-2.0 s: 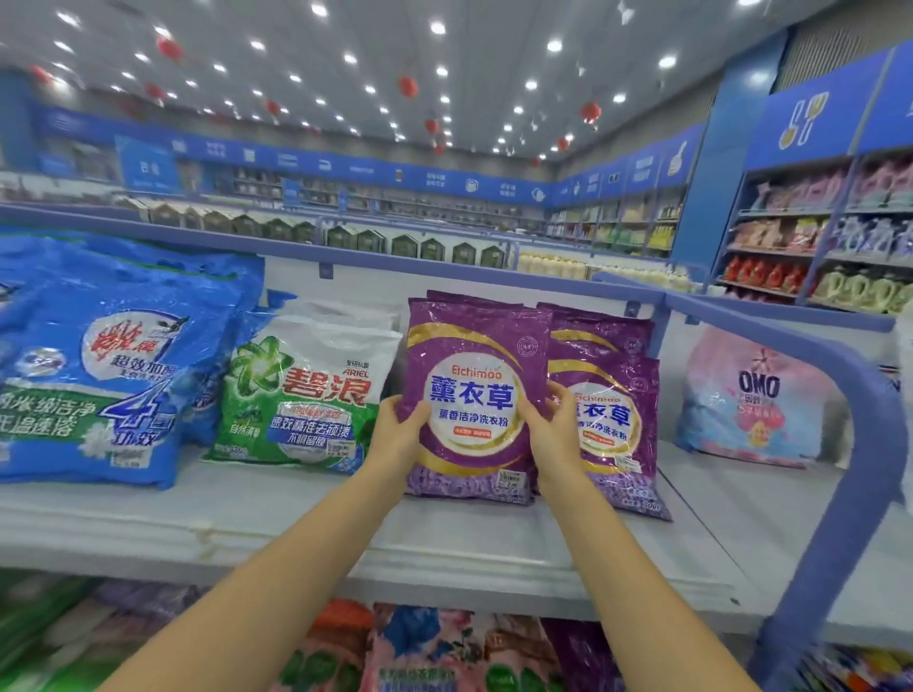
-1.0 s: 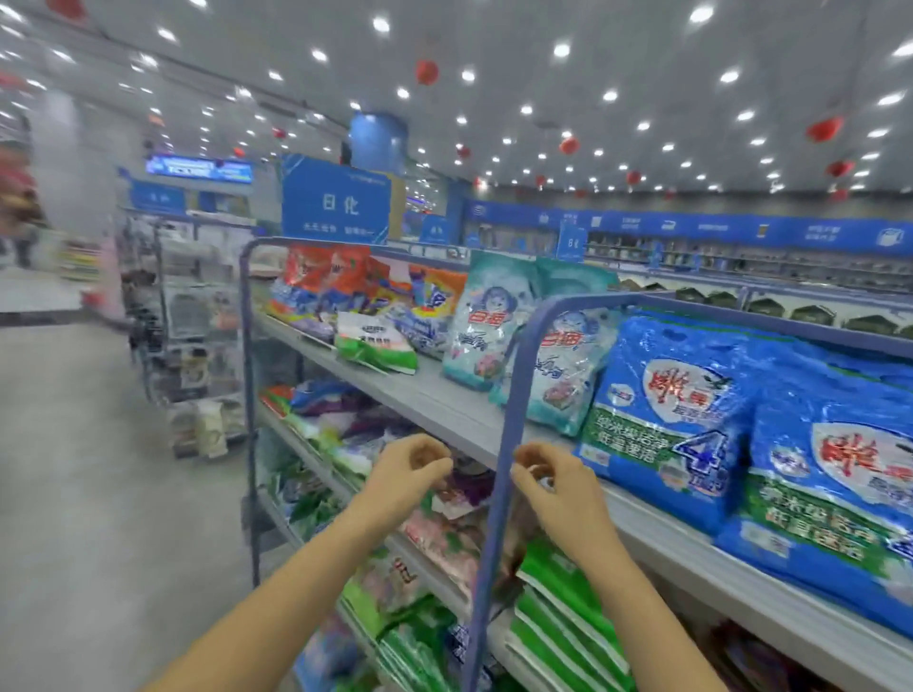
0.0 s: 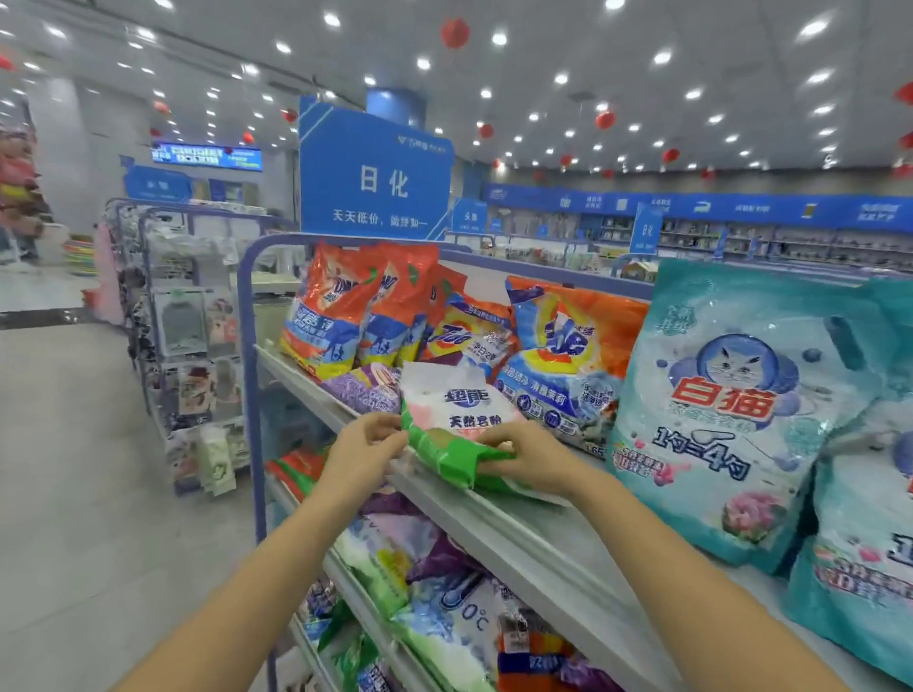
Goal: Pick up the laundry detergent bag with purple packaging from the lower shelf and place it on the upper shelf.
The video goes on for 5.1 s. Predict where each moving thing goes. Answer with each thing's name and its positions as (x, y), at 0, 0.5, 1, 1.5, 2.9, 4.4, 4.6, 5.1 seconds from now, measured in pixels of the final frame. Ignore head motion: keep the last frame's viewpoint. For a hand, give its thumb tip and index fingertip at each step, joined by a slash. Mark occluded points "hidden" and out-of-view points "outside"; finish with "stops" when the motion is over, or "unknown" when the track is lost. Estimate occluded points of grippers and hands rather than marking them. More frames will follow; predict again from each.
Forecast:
white and green soap powder bag: (464, 425) (496, 365) (455, 401) (525, 448) (580, 398) (589, 400) (593, 400) (651, 315)
left hand: (405, 428)/(406, 421) (405, 368)/(438, 419) unknown
right hand: (473, 460)/(469, 452) (502, 301)/(499, 334) (470, 365)/(479, 372) (578, 333)/(571, 347) (617, 341)/(610, 377) (537, 494)/(589, 452) (544, 485)/(581, 453) (599, 437)/(629, 424)

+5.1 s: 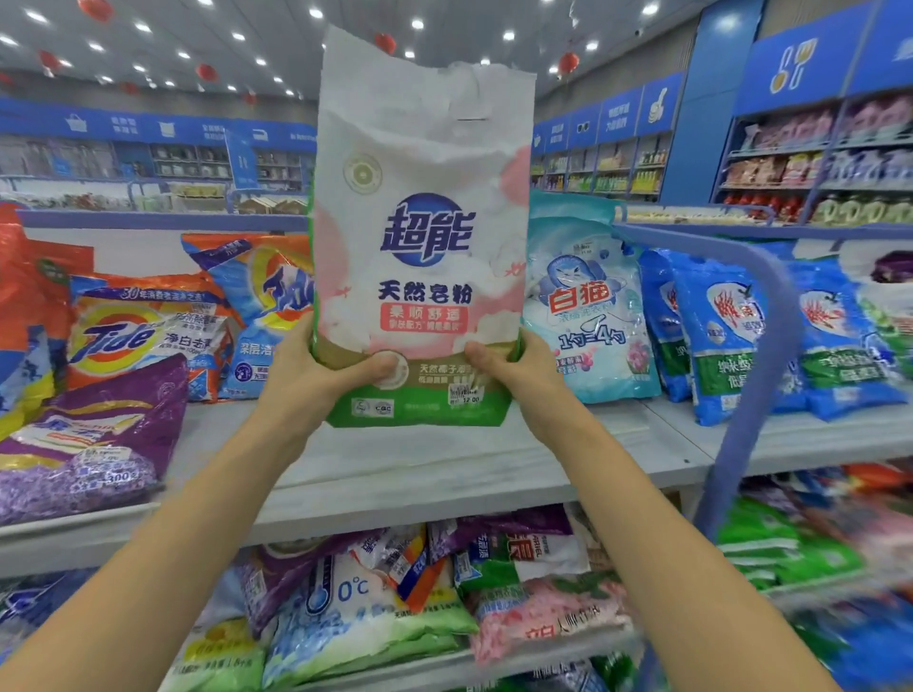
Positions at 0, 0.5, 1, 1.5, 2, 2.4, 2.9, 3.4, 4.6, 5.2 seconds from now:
white and green soap powder bag: (424, 243) (663, 405) outside outside (799, 520) (759, 517) (758, 514) (744, 521) stops
purple lavender detergent bag: hidden hidden hidden (841, 491) hidden hidden hidden hidden outside outside
left hand: (408, 371)/(367, 314) outside/(686, 531) outside outside (843, 513)/(776, 501) (809, 519)/(769, 500) (876, 539)/(822, 502) (834, 555)/(807, 501) (840, 537)/(803, 502) (906, 536)/(834, 507)
right hand: (459, 354)/(470, 334) (786, 565)/(801, 530) outside outside (865, 500)/(847, 495) (816, 510)/(804, 488) (832, 492)/(812, 489) (802, 498)/(785, 486) (879, 476)/(864, 478) outside

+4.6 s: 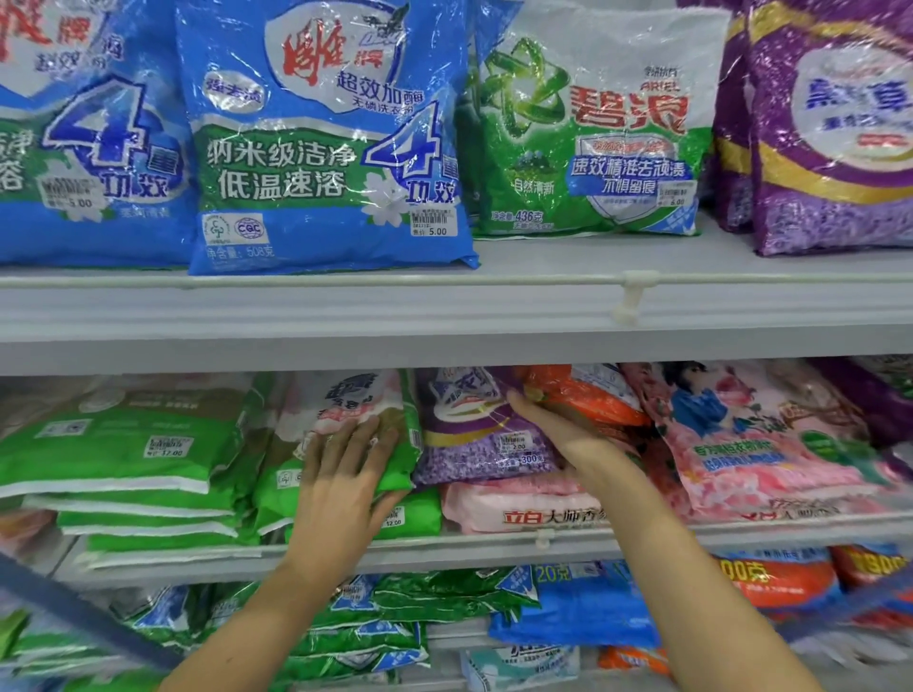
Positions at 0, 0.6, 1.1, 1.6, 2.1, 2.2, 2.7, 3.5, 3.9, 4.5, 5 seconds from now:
purple lavender detergent bag: (478, 424) (520, 427) (427, 594) hidden hidden hidden outside outside outside outside outside
left hand: (406, 486)/(388, 428) (436, 503)/(420, 441) outside/(407, 595) unknown
right hand: (500, 401)/(509, 403) (570, 398)/(560, 390) (552, 519)/(528, 460) outside unknown

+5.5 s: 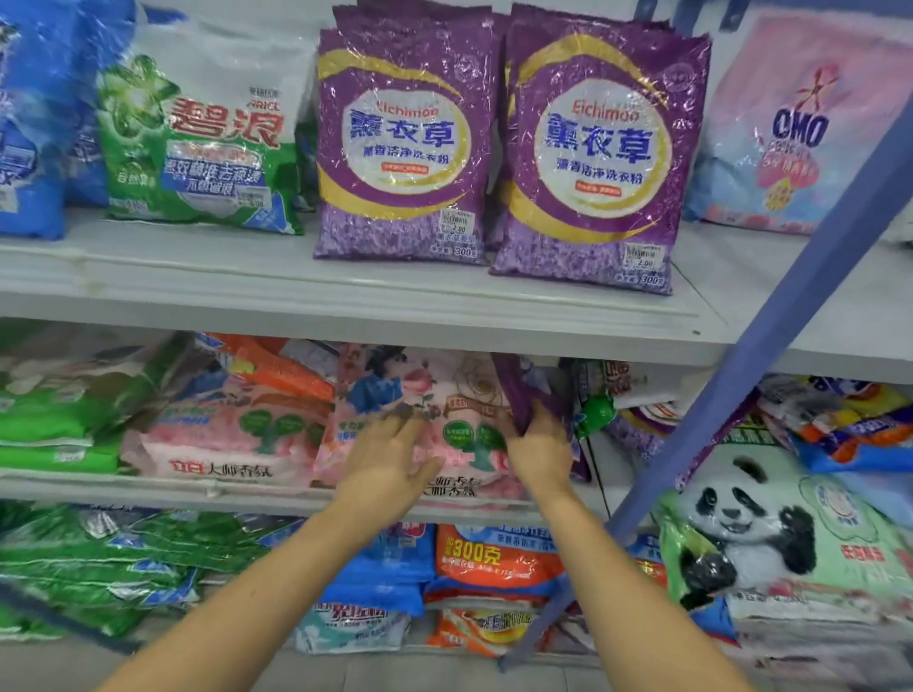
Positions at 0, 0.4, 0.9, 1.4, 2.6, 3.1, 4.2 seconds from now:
purple lavender detergent bag: (531, 399) (554, 423) (556, 470) (491, 259) (383, 145) (384, 149) (377, 146)
left hand: (441, 447)/(426, 407) (450, 445)/(434, 405) (520, 536)/(497, 436) (411, 268)/(438, 272) (341, 169)/(330, 174) (355, 256)/(330, 192) (456, 455)/(428, 455)
right hand: (507, 408)/(521, 416) (567, 415)/(567, 440) (618, 374)/(588, 374) (600, 44)/(579, 64) (450, 47)/(490, 46) (422, 196)/(476, 173) (591, 424)/(601, 422)

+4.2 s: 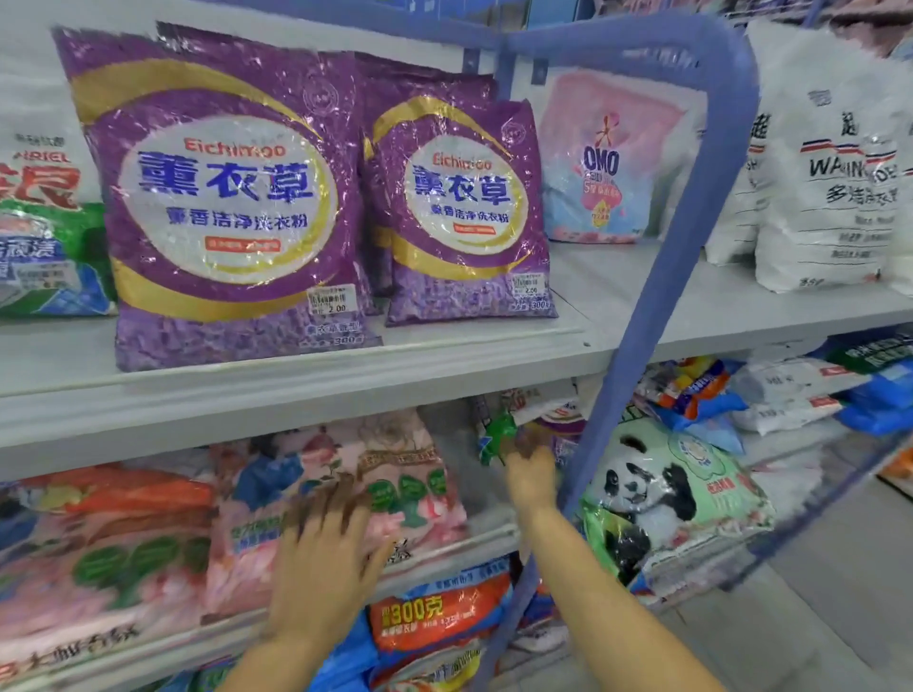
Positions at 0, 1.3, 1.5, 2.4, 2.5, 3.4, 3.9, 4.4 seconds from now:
green and white Ariel detergent bag: (516, 415) (503, 433) (500, 432) (217, 605) (170, 569) outside outside outside
left hand: (388, 524)/(352, 532) (389, 546)/(367, 518) (379, 541)/(377, 493) outside/(143, 594) outside/(80, 588) outside outside outside
right hand: (506, 444)/(513, 439) (515, 437)/(511, 455) (521, 429)/(522, 452) (323, 562)/(307, 564) (292, 547)/(285, 535) outside outside/(48, 81) outside

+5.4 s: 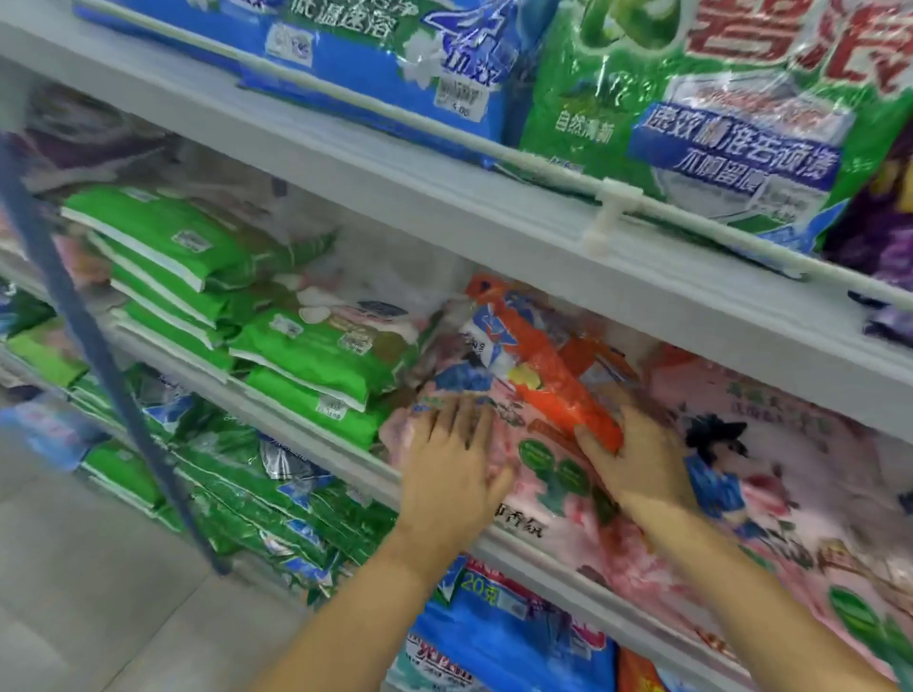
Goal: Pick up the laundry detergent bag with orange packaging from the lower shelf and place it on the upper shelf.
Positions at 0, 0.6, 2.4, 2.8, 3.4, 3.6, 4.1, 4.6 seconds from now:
orange Tide detergent bag: (549, 364) (541, 337) (598, 559) (521, 516) (203, 391) (125, 262) outside outside
left hand: (508, 460)/(474, 432) (508, 466)/(475, 436) (571, 498)/(579, 524) (465, 444)/(473, 460) unknown
right hand: (571, 421)/(593, 376) (528, 360)/(562, 345) (901, 657)/(792, 621) (788, 624)/(698, 581) (321, 399)/(295, 429) (194, 204)/(166, 322) unknown

